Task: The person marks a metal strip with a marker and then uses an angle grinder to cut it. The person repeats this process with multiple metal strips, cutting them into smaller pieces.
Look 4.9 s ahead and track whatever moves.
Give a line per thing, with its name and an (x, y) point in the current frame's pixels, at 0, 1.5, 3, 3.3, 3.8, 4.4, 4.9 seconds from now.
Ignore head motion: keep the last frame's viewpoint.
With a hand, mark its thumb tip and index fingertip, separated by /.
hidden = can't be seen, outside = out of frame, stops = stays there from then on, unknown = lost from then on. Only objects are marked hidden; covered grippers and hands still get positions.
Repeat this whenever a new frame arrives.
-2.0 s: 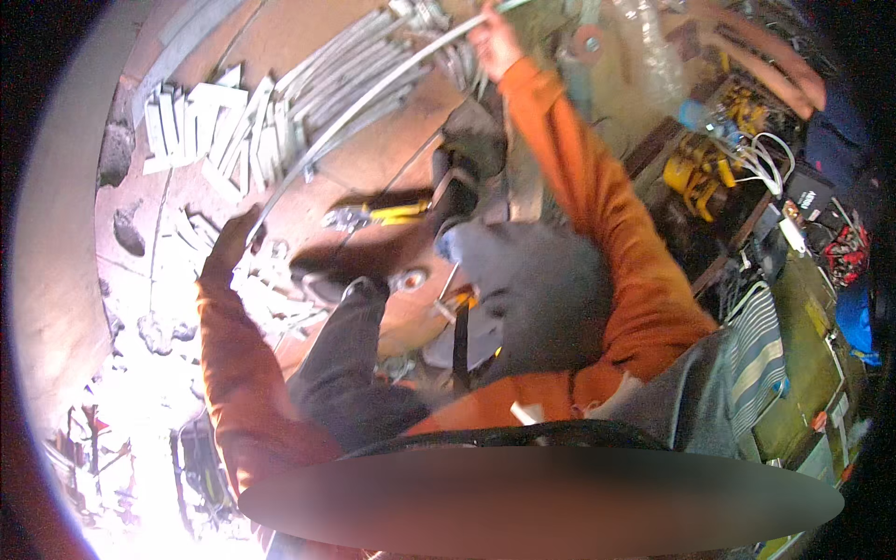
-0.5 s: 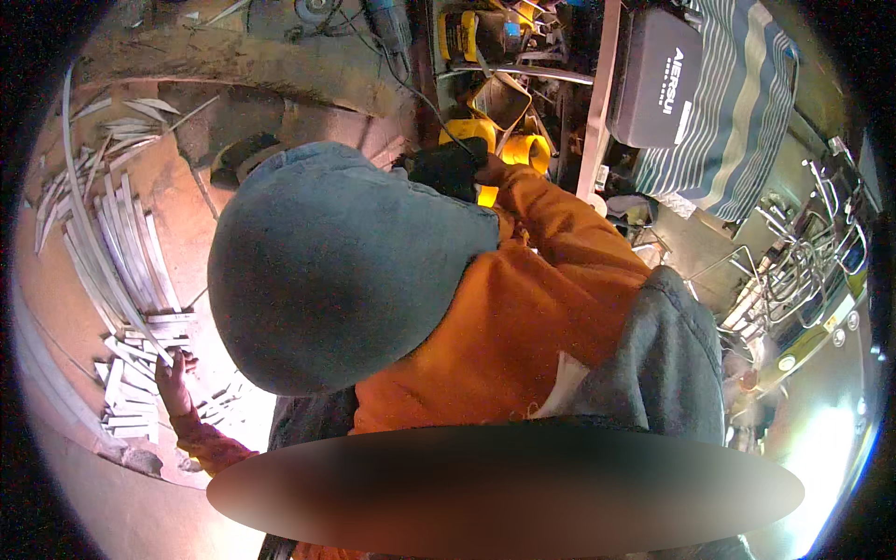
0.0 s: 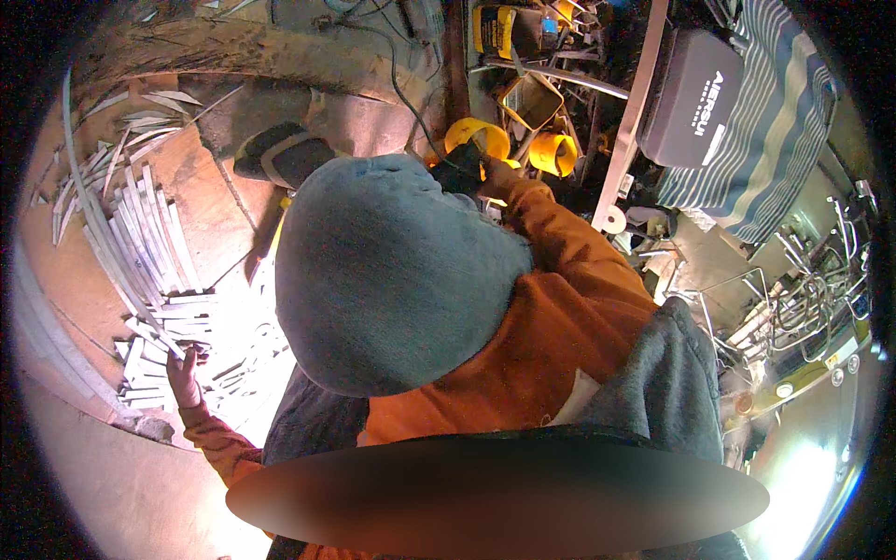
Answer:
long thin metal strip: (90, 224) hidden hidden (152, 146) (324, 450) (412, 493) (453, 505)
white marker pen: hidden hidden hidden hidden hidden outside (458, 470)
dark flat pad: (459, 168) (430, 214) hidden hidden hidden hidden hidden
left hand: (189, 347)/(186, 341) (147, 359)/(131, 339) (149, 456)/(117, 443) (231, 369)/(189, 366) (294, 412)/(281, 407) (361, 460)/(351, 474) (441, 459)/(432, 462)
right hand: (479, 192)/(480, 162) (440, 217)/(443, 195) (477, 13)/(494, 5) (481, 5)/outside outside (572, 7)/outside (455, 483)/(425, 498)

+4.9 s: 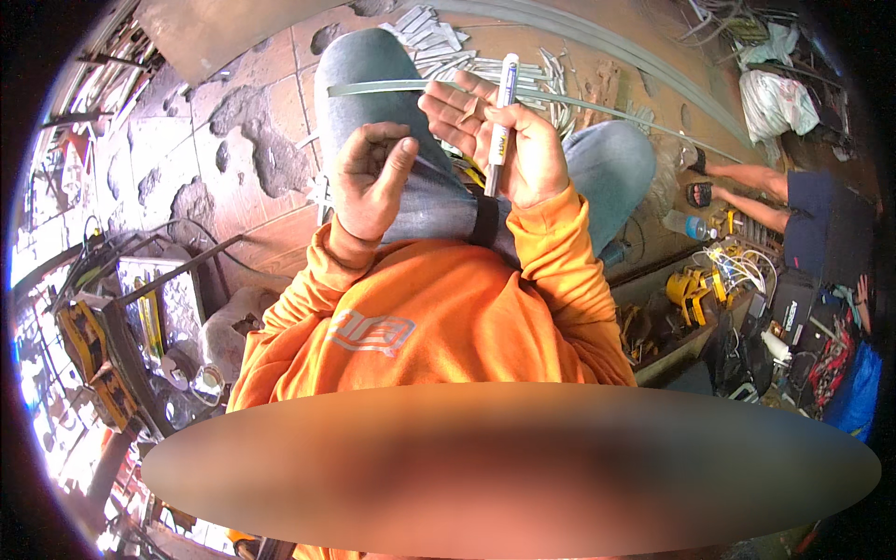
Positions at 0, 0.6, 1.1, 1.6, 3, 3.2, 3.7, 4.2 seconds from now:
long thin metal strip: (546, 97) (546, 97) (546, 97) (461, 81) (480, 50) (484, 52) (491, 61) (495, 62)
white marker pen: (501, 123) (482, 97) (496, 107) (490, 102) (397, 65) (402, 61) (406, 60) (411, 58)
left hand: (414, 140)/(409, 130) (431, 118)/(424, 121) (394, 115)/(400, 115) (357, 101)/(334, 117) (359, 71)/(355, 68) (361, 70)/(358, 67) (363, 74)/(366, 70) (369, 72)/(372, 69)
right hand: (499, 108)/(460, 76) (454, 121)/(446, 109) (455, 121)/(456, 117) (459, 117)/(460, 112) (381, 76)/(375, 57) (380, 73)/(378, 60) (381, 65)/(379, 55) (384, 64)/(379, 54)

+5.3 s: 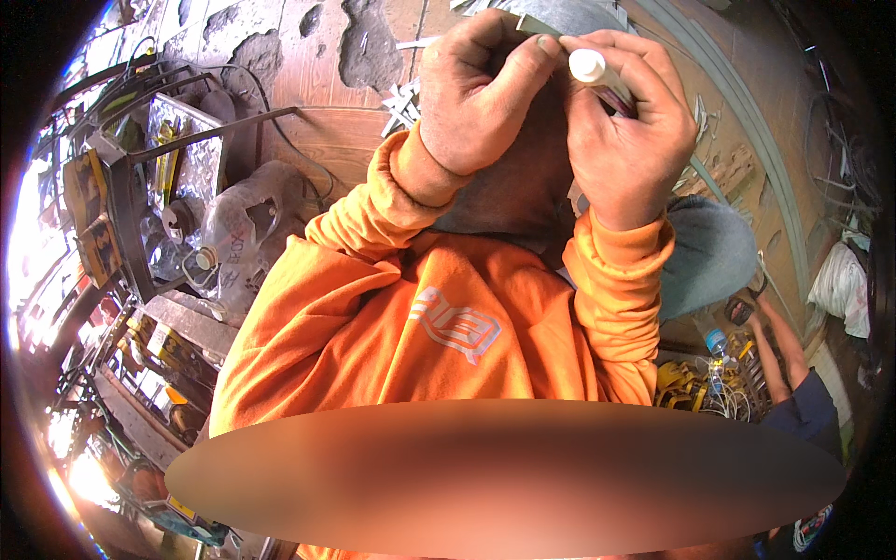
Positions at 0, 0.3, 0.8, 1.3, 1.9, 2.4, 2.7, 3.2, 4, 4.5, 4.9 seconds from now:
long thin metal strip: (697, 167) (705, 172) (698, 166) (697, 169) (697, 167) (698, 167) (698, 166) (698, 167) (698, 166) (699, 163) (650, 110)
white marker pen: (605, 81) (617, 74) (606, 79) (613, 78) (609, 78) (610, 81) (610, 81) (610, 85) (603, 82) (604, 83) (740, 161)
left hand: (542, 45)/(547, 54) (529, 43)/(535, 53) (524, 45)/(534, 55) (516, 42)/(525, 49) (515, 40)/(525, 47) (533, 44)/(537, 50) (535, 45)/(540, 50) (537, 43)/(540, 51) (534, 38)/(541, 46) (534, 39)/(534, 53) (519, 34)/(529, 43)
right hand: (570, 59)/(572, 43) (571, 58)/(579, 39) (572, 60)/(583, 53) (567, 54)/(581, 54) (564, 54)/(578, 51) (571, 59)/(579, 49) (574, 59)/(580, 48) (571, 55)/(577, 44) (567, 61)/(581, 45) (569, 61)/(581, 45) (790, 127)/(727, 58)

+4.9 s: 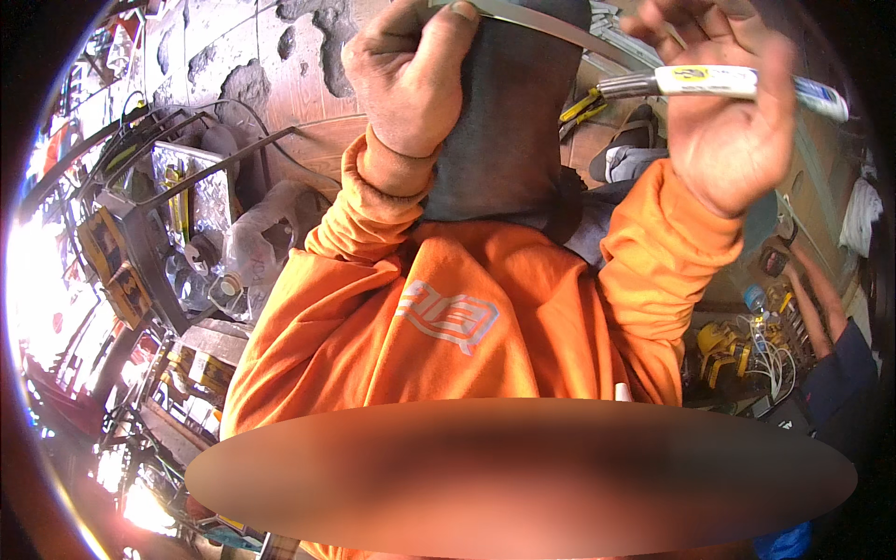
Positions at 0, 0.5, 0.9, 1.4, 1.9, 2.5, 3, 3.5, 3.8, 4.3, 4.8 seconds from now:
long thin metal strip: (616, 53) (659, 77) (671, 87) (686, 101) (623, 43) (615, 34) (611, 31) (640, 69) (667, 81) (686, 84) (683, 88)
white marker pen: (721, 83) (613, 95) (622, 151) (657, 148) (681, 263) (660, 278) (644, 290) (755, 291) (652, 90) (550, 34) (549, 22)
left hand: (454, 11)/(468, 16) (449, 11)/(462, 23) (441, 12)/(458, 20) (410, 4)/(422, 23) outside outside outside (388, 20)/(398, 6) (434, 7)/(450, 12) (474, 9)/(487, 20) (431, 15)/(450, 6)
right hand: (764, 28)/outside (574, 237)/(632, 94) (646, 122)/(602, 91) (681, 93)/(639, 83) (721, 238)/(716, 234) (613, 229)/(614, 233) (666, 259)/(661, 253) (755, 273)/(751, 269) (586, 99)/(597, 71) (516, 43)/outside (528, 17)/(526, 6)

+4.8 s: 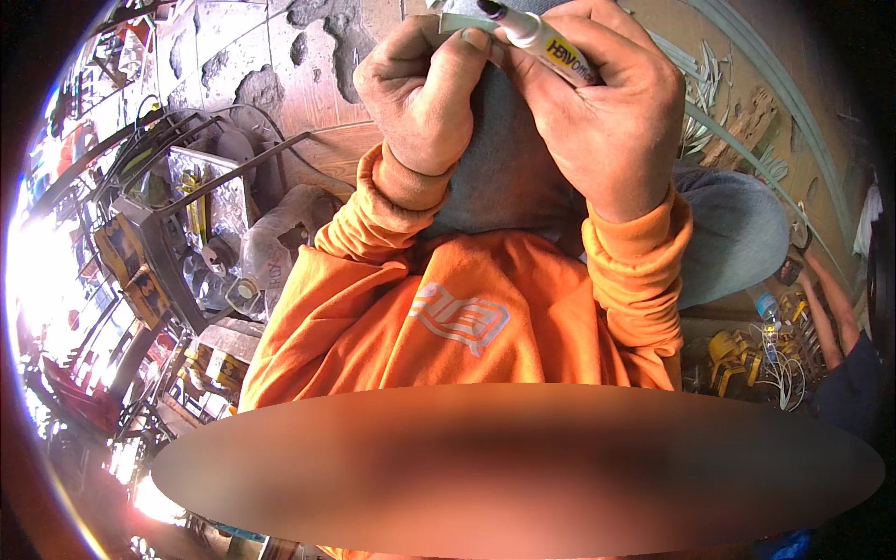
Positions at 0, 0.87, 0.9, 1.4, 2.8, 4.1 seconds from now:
long thin metal strip: (689, 112) (693, 117) (693, 116) (696, 119) (694, 119) (627, 74)
white marker pen: (549, 46) (550, 52) (549, 52) hidden (569, 59) (753, 38)
left hand: (432, 37)/(451, 26) (444, 46)/(453, 32) (445, 45)/(454, 32) (447, 48)/(457, 34) (423, 38)/(453, 48) (469, 46)/(470, 63)

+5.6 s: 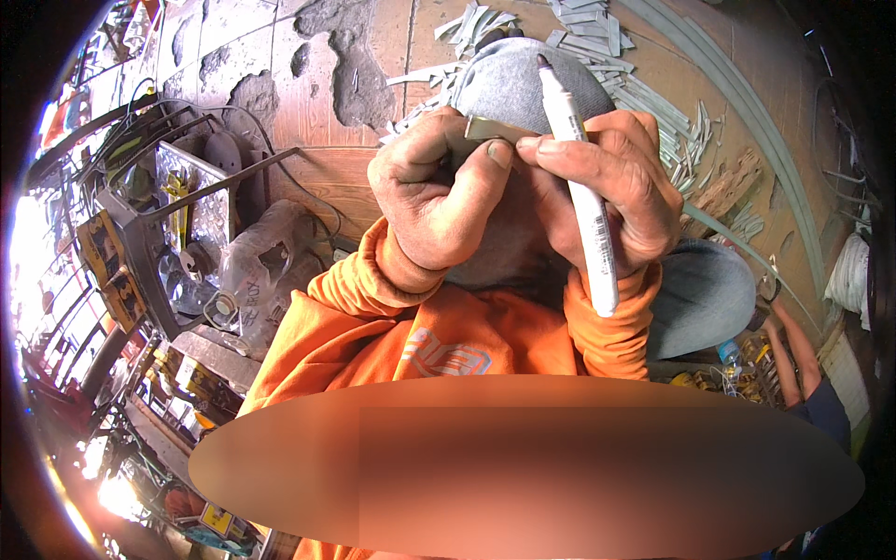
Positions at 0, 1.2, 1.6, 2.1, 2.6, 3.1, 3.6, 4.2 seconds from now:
long thin metal strip: (692, 213) (688, 222) (689, 218) (688, 217) (604, 168) (566, 148) (558, 146) (567, 150)
white marker pen: (582, 185) (585, 190) (584, 187) (579, 177) (695, 149) (572, 60) (557, 65) (571, 73)
right hand: (531, 173)/(536, 147) (532, 172)/(537, 147) (536, 151)/(551, 147) (536, 152)/(550, 140) (658, 145)/(672, 85) (542, 62)/(532, 65) (531, 65)/(521, 73) (550, 68)/(541, 69)

